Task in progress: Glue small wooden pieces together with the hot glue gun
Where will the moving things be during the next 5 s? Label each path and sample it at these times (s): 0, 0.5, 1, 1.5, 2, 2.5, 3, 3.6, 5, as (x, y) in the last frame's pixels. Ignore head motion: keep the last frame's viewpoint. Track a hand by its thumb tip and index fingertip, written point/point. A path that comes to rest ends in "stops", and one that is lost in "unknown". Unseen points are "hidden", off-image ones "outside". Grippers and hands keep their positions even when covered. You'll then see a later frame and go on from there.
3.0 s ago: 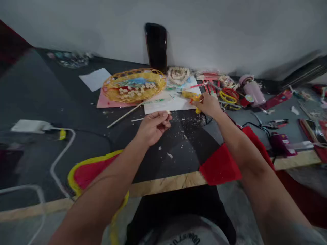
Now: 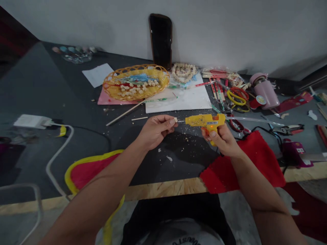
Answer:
yellow hot glue gun: hidden (202, 104) (198, 99) stops
small wooden piece cluster: (175, 120) (169, 113) (171, 115) (175, 117) (180, 124) (181, 125) (185, 133) stops
tiny wooden chip: hidden hidden hidden hidden (192, 127) (189, 135) (187, 134) (187, 134) hidden
left hand: (178, 121)/(174, 122) (172, 114)/(169, 115) (174, 117)/(172, 117) (178, 120)/(175, 121) (182, 125)/(180, 126) (183, 126)/(180, 127) (188, 135)/(185, 135) stops

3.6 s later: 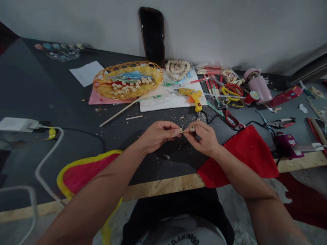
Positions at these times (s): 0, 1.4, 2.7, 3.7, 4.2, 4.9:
right hand: (186, 133)/(188, 137) (183, 133)/(188, 136) (185, 132)/(183, 126) (182, 137)/(183, 134) (184, 135)/(183, 136) (184, 135)/(186, 136)

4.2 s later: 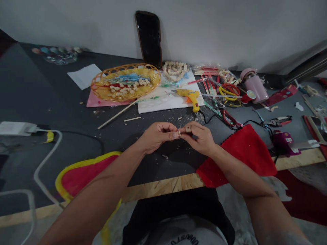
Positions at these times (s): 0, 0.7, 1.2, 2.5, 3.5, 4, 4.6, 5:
yellow hot glue gun: (191, 96) (191, 96) (191, 96) (191, 96) (191, 96) (205, 95) (200, 120) (199, 121)
small wooden piece cluster: (179, 133) (180, 131) (183, 130) (179, 133) (170, 119) stops
left hand: (182, 135)/(177, 135) (181, 133)/(179, 133) (179, 130)/(174, 128) (182, 135)/(179, 136) (172, 121)/(171, 123) stops
right hand: (181, 135)/(180, 136) (182, 135)/(184, 136) (183, 133)/(185, 133) (180, 136)/(181, 137) (192, 105)/(197, 100) (200, 109)/(202, 100) (204, 130)/(196, 135) (201, 131)/(197, 138)

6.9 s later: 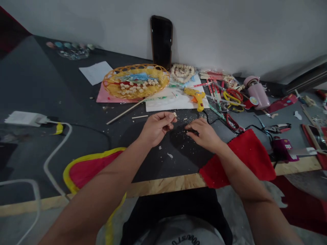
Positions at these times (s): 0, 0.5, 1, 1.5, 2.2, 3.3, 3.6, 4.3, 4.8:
small wooden piece cluster: (175, 114) (183, 124) (186, 129) stops
left hand: (178, 116)/(174, 119) (186, 125)/(182, 126) (189, 130)/(186, 131) (190, 130)/(186, 132) (189, 130)/(185, 132) (189, 131)/(185, 132) (190, 131)/(187, 134) (190, 133)/(186, 136) (190, 134)/(186, 136)
right hand: (187, 133)/(185, 132) (190, 126)/(188, 127) (188, 130)/(189, 133) (190, 130)/(189, 134) (192, 129)/(190, 131) (189, 133)/(188, 128) stops

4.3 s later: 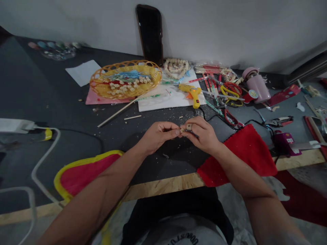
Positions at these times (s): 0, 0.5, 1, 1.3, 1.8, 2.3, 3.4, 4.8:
left hand: (184, 132)/(181, 135) (184, 134)/(181, 135) (184, 132)/(180, 134) (182, 131)/(182, 128) (182, 130)/(181, 129) (182, 130)/(180, 128) (185, 134)/(179, 131) (184, 131)/(182, 131)

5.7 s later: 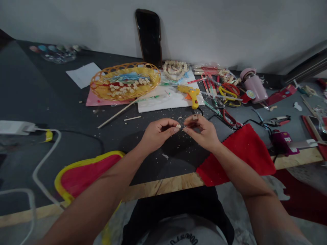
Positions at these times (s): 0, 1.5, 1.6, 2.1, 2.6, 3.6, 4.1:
right hand: (183, 129)/(184, 125) (182, 130)/(183, 130) (183, 129)/(183, 129) (188, 124)/(188, 131) (182, 129)/(182, 130) (181, 133)/(178, 130) (180, 133)/(182, 132)

